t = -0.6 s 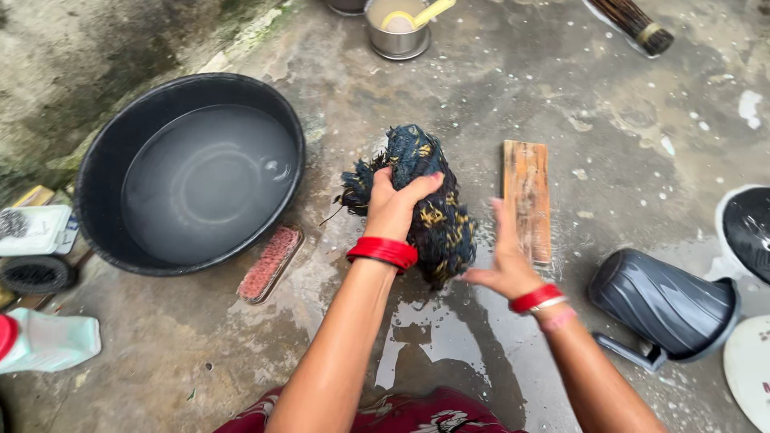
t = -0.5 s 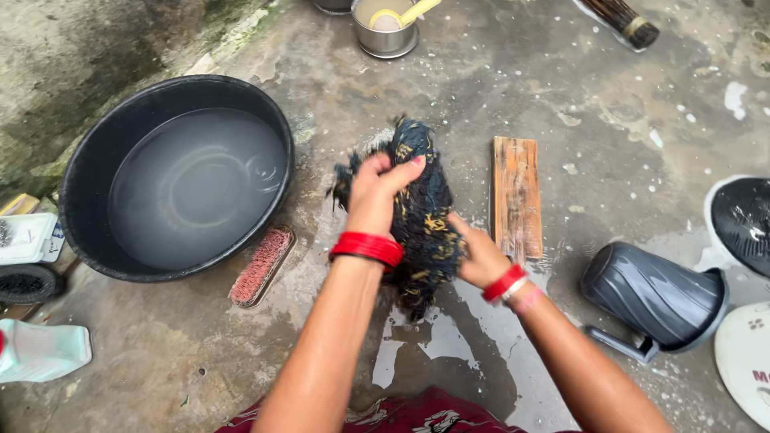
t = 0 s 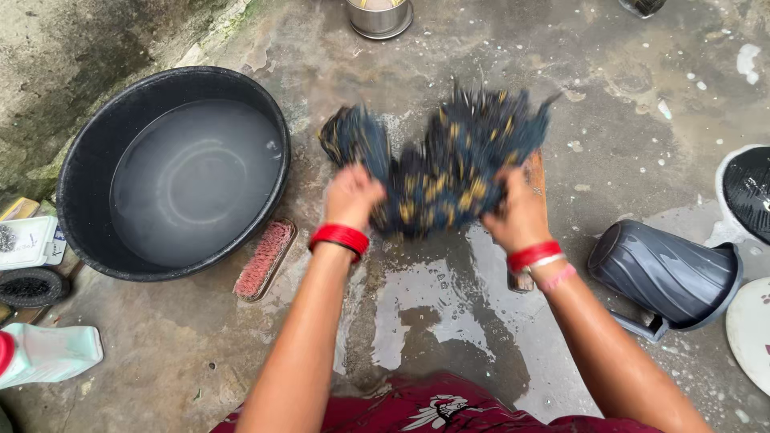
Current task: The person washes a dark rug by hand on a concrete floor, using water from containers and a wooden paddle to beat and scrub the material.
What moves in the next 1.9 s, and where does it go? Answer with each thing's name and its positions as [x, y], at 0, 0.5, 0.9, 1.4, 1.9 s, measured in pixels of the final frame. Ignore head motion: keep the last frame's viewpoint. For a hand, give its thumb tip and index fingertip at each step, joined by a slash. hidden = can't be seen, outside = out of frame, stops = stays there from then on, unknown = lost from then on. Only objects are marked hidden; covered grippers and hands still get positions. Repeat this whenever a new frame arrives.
dark blue shaggy rug with yellow flecks: [438, 174] [412, 205] [388, 203] [411, 188] [381, 205]
dark grey plastic mug with handle: [664, 275] [649, 246] [456, 190] [76, 192] outside
left hand: [373, 196]/[362, 196] [389, 246]/[380, 245] [377, 222]/[377, 225] [402, 227]/[386, 202] [380, 257]/[364, 242]
right hand: [487, 212]/[499, 173] [654, 260]/[680, 264] [490, 181]/[495, 148] [167, 180]/[171, 175] [187, 130]/[173, 115]

